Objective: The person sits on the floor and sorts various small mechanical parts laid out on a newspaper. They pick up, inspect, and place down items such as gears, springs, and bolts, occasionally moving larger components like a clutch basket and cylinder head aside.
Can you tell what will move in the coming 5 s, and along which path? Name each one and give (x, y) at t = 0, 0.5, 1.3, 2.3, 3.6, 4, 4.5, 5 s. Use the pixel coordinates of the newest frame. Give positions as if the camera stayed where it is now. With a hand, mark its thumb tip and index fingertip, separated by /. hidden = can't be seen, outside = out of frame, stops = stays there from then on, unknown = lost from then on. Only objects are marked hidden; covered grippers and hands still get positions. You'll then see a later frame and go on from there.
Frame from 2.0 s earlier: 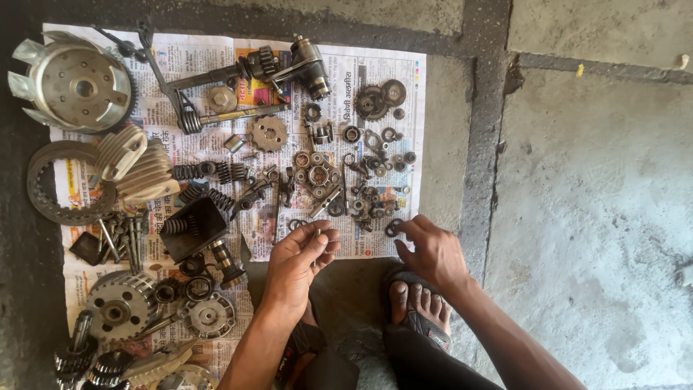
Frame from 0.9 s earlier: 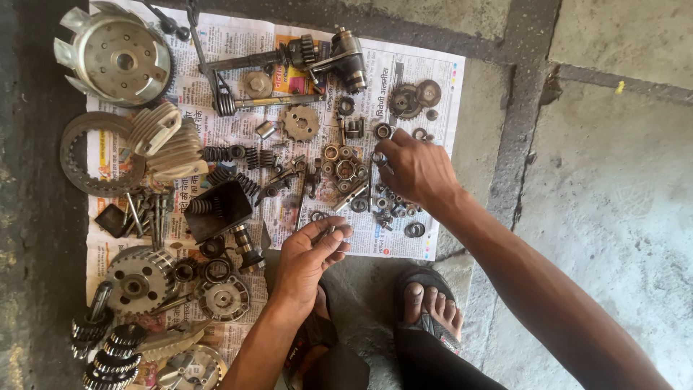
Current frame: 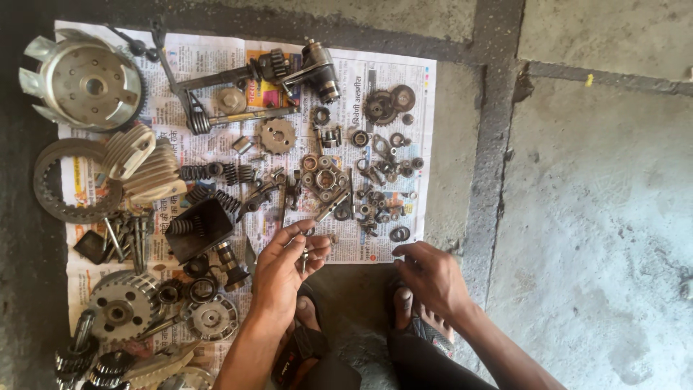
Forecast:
bunch of small bolts: (304, 251) (308, 247) (295, 240) hidden (331, 255) (329, 254) (285, 238) (282, 238)
black round oil seal: (342, 211) (342, 211) (342, 211) (342, 211) (342, 211) (342, 211) (336, 219) (331, 229)
left hand: (300, 238)/(312, 225) (306, 236)/(316, 223) (307, 239)/(313, 227) (288, 213)/(289, 201) (359, 255)/(356, 239) (357, 250)/(356, 250) (309, 230)/(309, 227) (307, 229)/(306, 222)
right hand: (403, 263)/(399, 252) (395, 194)/(395, 184) (390, 232)/(385, 207) (390, 208)/(381, 191) (365, 261)/(367, 263) (362, 257)/(360, 256) (352, 252)/(338, 211) (382, 268)/(373, 222)

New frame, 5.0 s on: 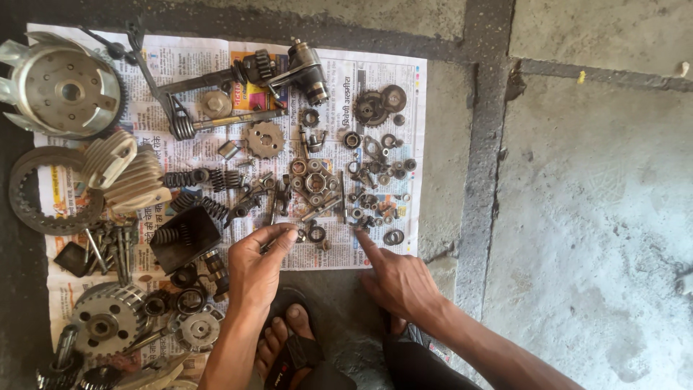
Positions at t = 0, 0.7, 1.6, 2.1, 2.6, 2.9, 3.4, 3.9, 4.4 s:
bunch of small bolts: (270, 245) (274, 245) (328, 284) (376, 319) (383, 311) (362, 271) (365, 269) (375, 275) (362, 272)
flat metal washer: hidden hidden (400, 244) (413, 299) (424, 305) (425, 264) (398, 283) (394, 308) (400, 272)
left hand: (295, 235)/(293, 227) (299, 236)/(298, 229) (372, 270)/(373, 269) (425, 336)/(411, 321) (418, 327)/(412, 316) (354, 246)/(372, 247) (349, 244)/(369, 245) (352, 248)/(373, 253) (340, 249)/(360, 251)
right hand: (372, 272)/(363, 226) (413, 211)/(421, 190) (412, 252)/(415, 246) (435, 308)/(441, 306) (435, 318)/(443, 317) (433, 271)/(437, 264) (400, 294)/(404, 284) (390, 313)/(408, 313) (410, 278)/(409, 278)

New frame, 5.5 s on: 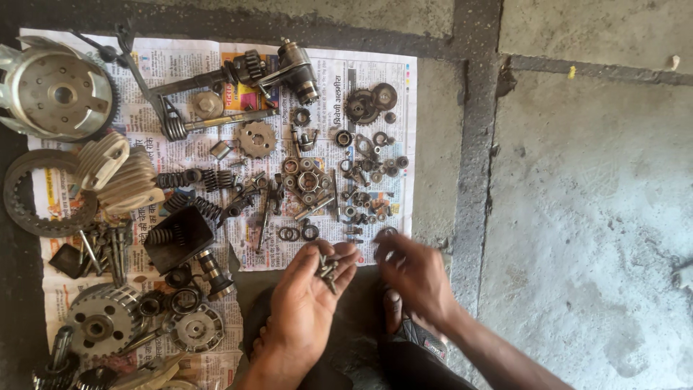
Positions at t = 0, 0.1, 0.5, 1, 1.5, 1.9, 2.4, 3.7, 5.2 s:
bunch of small bolts: (326, 271) (321, 271) (317, 268) (320, 272) (356, 297) (360, 303) (351, 299) (345, 308) (348, 313)
small bolt with washer: hidden hidden hidden hidden (399, 287) (401, 296) (390, 289) (381, 304) (393, 300)
left hand: (312, 251)/(329, 252) (304, 251)/(322, 252) (302, 246)/(320, 246) (310, 244)/(329, 249) (392, 299)/(398, 278) (396, 306)/(401, 283) (389, 304)/(394, 276) (376, 308)/(379, 284) (388, 312)/(386, 294)
right hand: (387, 261)/(377, 245) (392, 231)/(386, 216) (389, 181)/(389, 169) (389, 172)/(390, 173) (415, 281)/(424, 284) (395, 299)/(417, 298) (407, 307)/(410, 292) (389, 316)/(384, 297) (404, 309)/(403, 293)

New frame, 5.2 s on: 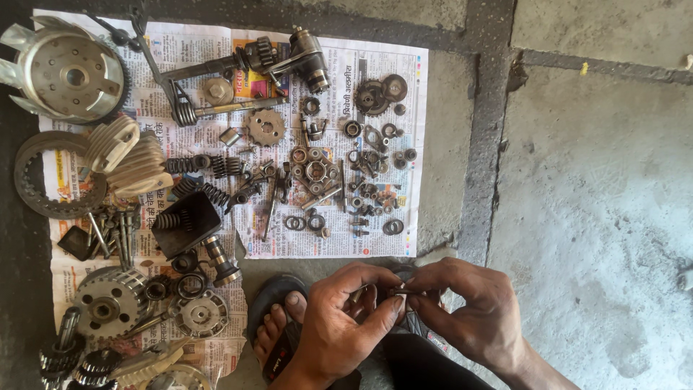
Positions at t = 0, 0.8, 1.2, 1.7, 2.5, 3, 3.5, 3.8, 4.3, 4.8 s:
bunch of small bolts: (357, 303) (365, 277) (371, 275) (362, 296) (338, 283) stops
left hand: (398, 303)/(396, 285) (332, 248)/(385, 245) (316, 238)/(393, 241) (393, 303)/(394, 287) (365, 283)/(365, 276) stops
right hand: (414, 301)/(414, 285) (417, 279)/(417, 275) (414, 276)/(415, 275) (398, 295)/(399, 289) (367, 236)/(362, 205) (389, 215)/(376, 189) (379, 187)/(375, 179) (377, 184)/(386, 197) (378, 192)/(381, 200) (392, 200)/(388, 205)

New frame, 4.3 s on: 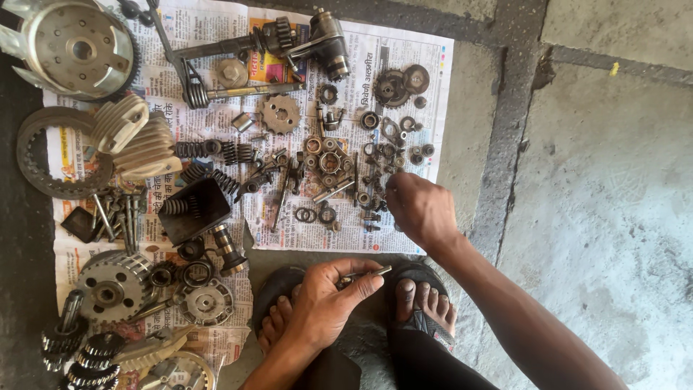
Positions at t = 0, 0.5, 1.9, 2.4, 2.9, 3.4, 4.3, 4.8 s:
bunch of small bolts: (351, 280) (350, 277) (347, 252) hidden hidden hidden hidden hidden
black open metal box: (195, 211) (195, 211) (195, 211) (195, 211) (195, 211) (195, 211) (195, 211) (173, 210)
small bolt with washer: hidden hidden (407, 257) (413, 253) (414, 250) (415, 249) stops
short shiny steel shaft: (334, 191) (334, 191) (334, 191) (334, 191) (349, 207) (343, 210) stops
left hand: (380, 280)/(383, 273) (378, 280)/(380, 273) (364, 256)/(357, 253) (330, 201)/(321, 194) (323, 180)/(322, 166) (335, 184)/(328, 171) (325, 256)/(314, 245) (264, 185)/(249, 165)
right hand: (394, 185)/(397, 193) (410, 194)/(405, 199) (405, 264)/(404, 257) (415, 259)/(416, 252) (421, 255)/(420, 248) (421, 254)/(421, 247) (424, 253)/(423, 246) (425, 249)/(423, 243)

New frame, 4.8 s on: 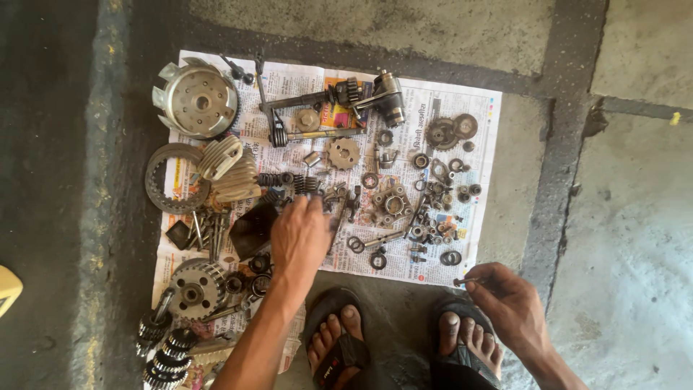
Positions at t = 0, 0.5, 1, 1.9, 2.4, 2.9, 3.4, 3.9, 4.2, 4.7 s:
bunch of small bolts: hidden hidden (408, 300) (391, 295) (386, 294) (383, 295) (384, 293) (387, 286) (390, 286) (369, 274)
black open metal box: (253, 230) (235, 239) stops
small bolt with washer: (462, 282) (461, 280) (437, 292) hidden hidden hidden hidden (421, 282) hidden hidden
left hand: (324, 215)/(313, 198) (312, 223)/(302, 210) (440, 305)/(438, 295) (416, 296)/(417, 294) (413, 295)/(412, 296) (409, 294)/(409, 296) (410, 294)/(410, 296) (384, 265)/(402, 269) (375, 258)/(407, 268) (384, 275)/(390, 269)
right hand: (471, 287)/(470, 280) (465, 285)/(467, 280) (445, 297)/(441, 289) (450, 224)/(449, 185) (441, 234)/(437, 191) (444, 252)/(443, 208) (430, 275)/(417, 259) (432, 287)/(427, 279) (420, 303)/(414, 279) (450, 296)/(446, 277)

